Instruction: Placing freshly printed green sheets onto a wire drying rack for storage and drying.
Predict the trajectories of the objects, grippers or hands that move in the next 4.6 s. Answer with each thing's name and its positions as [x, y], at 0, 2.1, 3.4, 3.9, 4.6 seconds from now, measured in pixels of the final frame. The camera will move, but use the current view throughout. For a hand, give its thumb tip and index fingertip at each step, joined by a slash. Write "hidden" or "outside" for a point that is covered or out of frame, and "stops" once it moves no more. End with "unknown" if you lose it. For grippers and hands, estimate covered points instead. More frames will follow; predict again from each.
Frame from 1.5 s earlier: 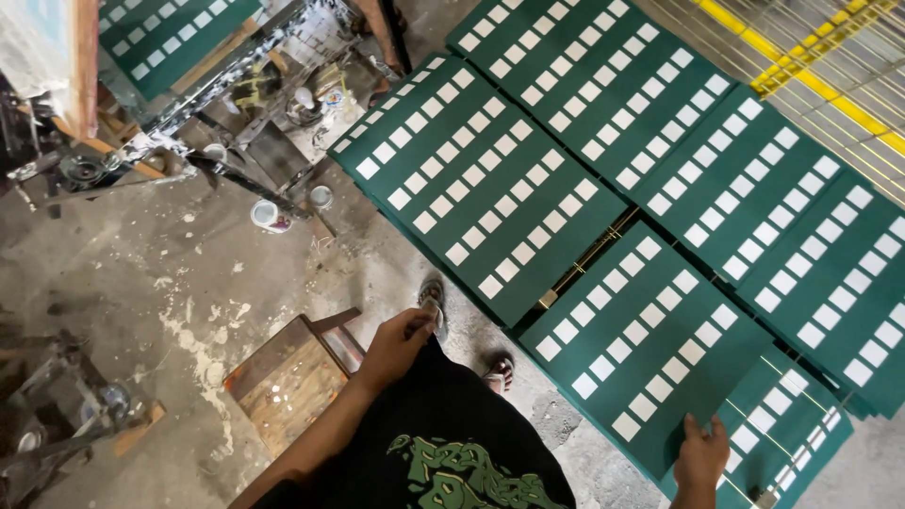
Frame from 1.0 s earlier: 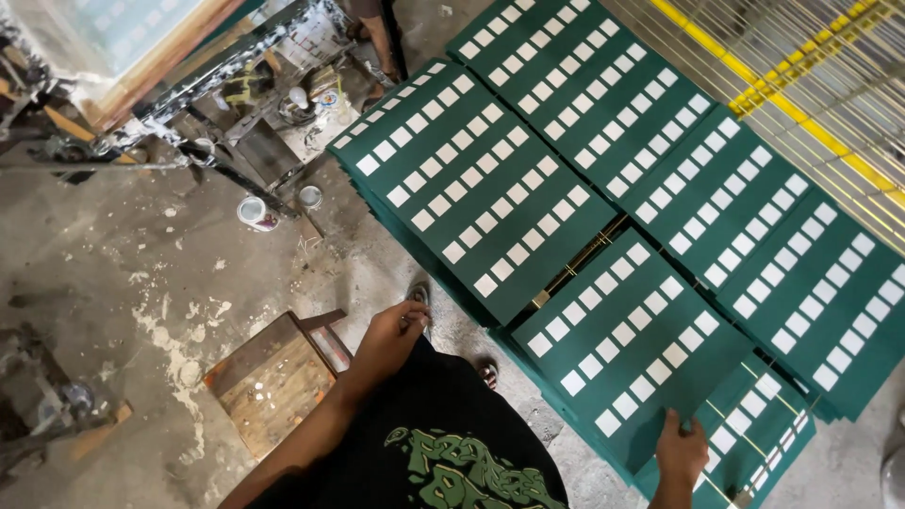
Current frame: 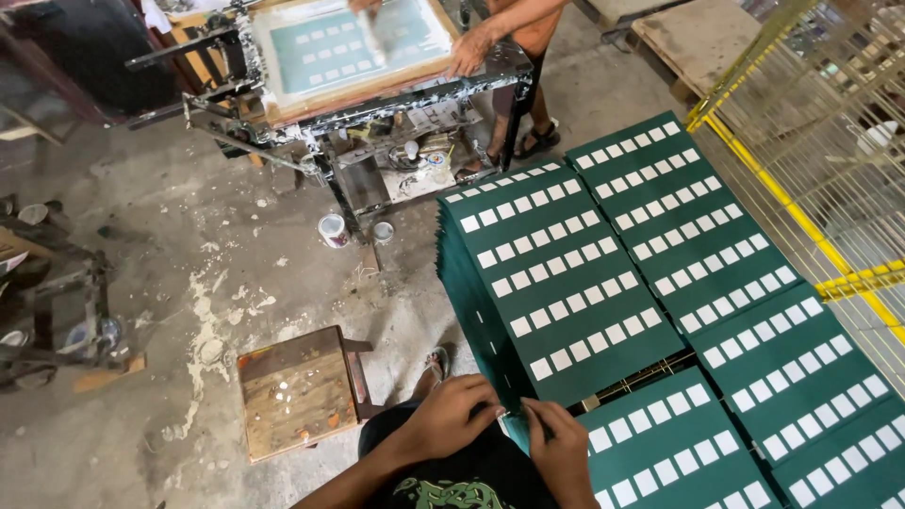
green sheet with white squares: hidden [368, 45] outside outside outside
left hand: [501, 412]/[491, 408] [422, 90]/[399, 68] [628, 432]/[616, 416] [511, 385]/[499, 387] [500, 378]/[498, 381]
right hand: [528, 411]/[523, 398] [555, 442]/[552, 440] outside outside outside

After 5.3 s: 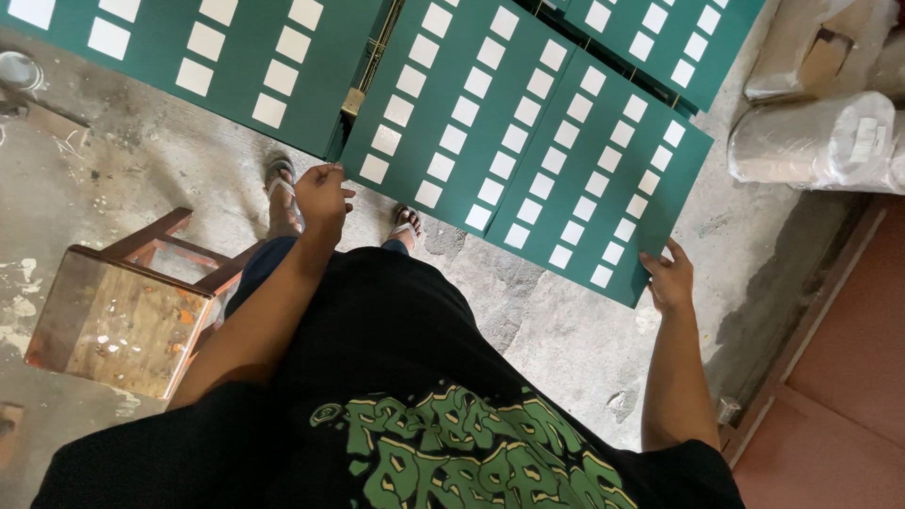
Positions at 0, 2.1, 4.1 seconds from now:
green sheet with white squares: [601, 181] [635, 222] [635, 222]
yellow wire rack shelf: hidden outside [536, 16]
left hand: [339, 166]/[341, 169] [224, 252]/[224, 235] unknown
right hand: [642, 256]/[662, 237] outside outside

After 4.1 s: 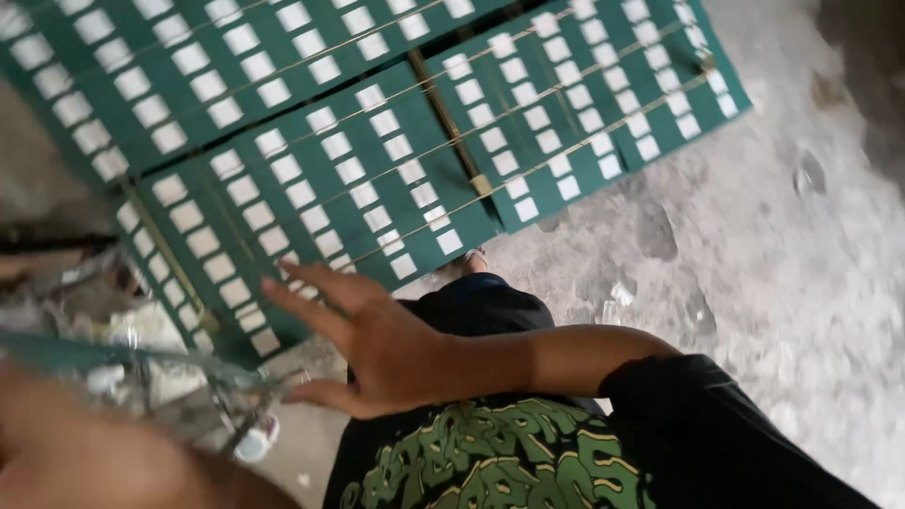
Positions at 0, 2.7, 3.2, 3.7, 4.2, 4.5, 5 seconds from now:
right hand: [302, 392]/[272, 294] [477, 385]/[479, 373] [425, 348]/[429, 335] [386, 336]/[380, 325] [307, 320]/[286, 310] [334, 287]/[319, 291] [384, 280]/[380, 288]

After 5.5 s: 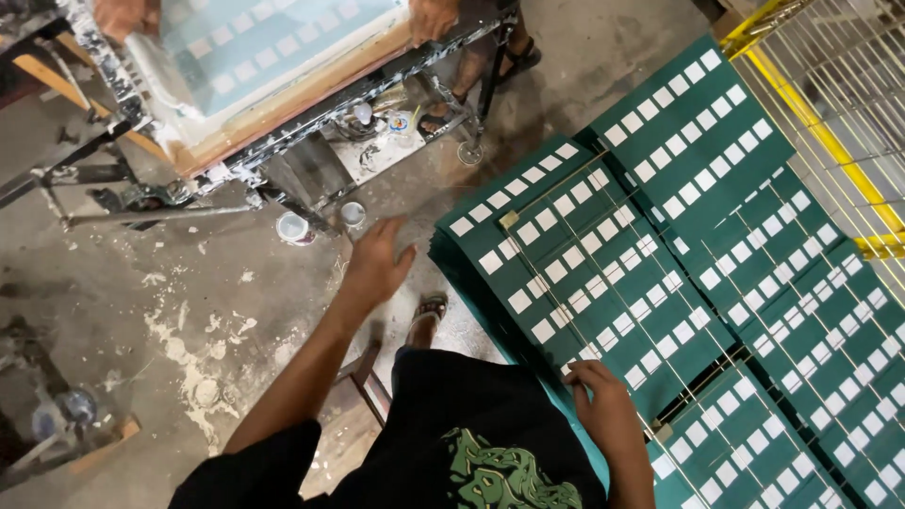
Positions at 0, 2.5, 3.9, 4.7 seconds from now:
green sheet with white squares: hidden [757, 427] [751, 270] [785, 302]
right hand: [573, 383]/[568, 383] outside [757, 355]/[766, 349] [751, 393]/[770, 384]

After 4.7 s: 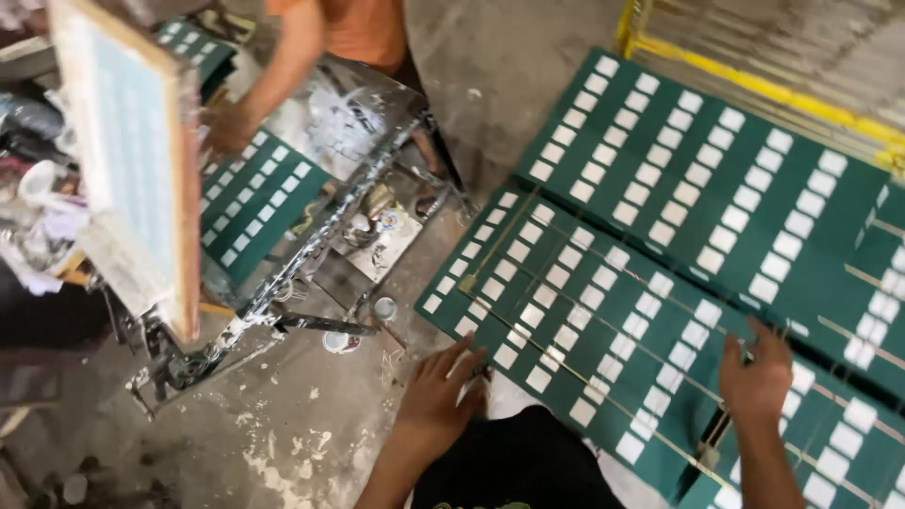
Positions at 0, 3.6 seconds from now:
right hand: [731, 335]/[748, 320] outside

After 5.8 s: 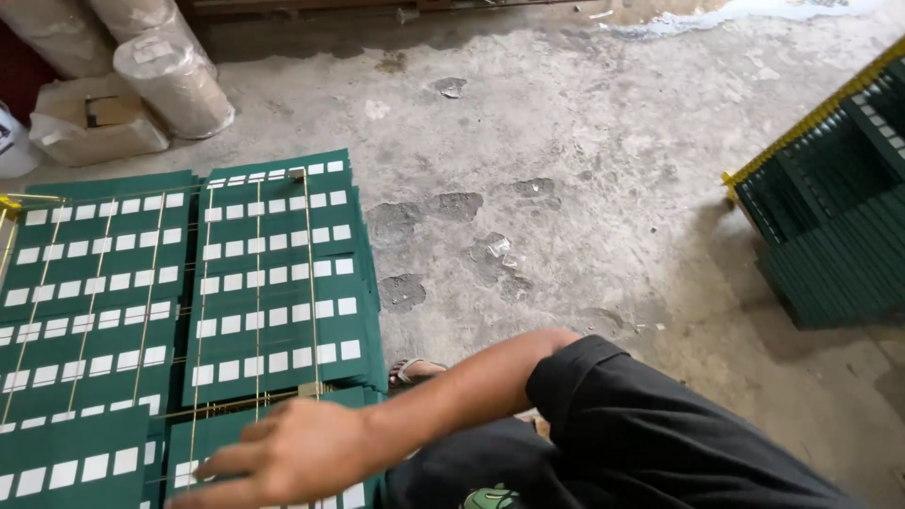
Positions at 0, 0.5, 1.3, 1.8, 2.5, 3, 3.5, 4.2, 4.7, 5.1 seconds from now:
green sheet with white squares: hidden [47, 316] outside outside outside outside outside stops
right hand: [239, 501]/[182, 482] [249, 233]/[243, 239] [145, 295]/[126, 289] [119, 358]/[108, 357] [110, 378]/[104, 367] [111, 375]/[108, 371] [106, 375]/[91, 334] [310, 507]/[260, 504] [308, 503]/[264, 487] outside

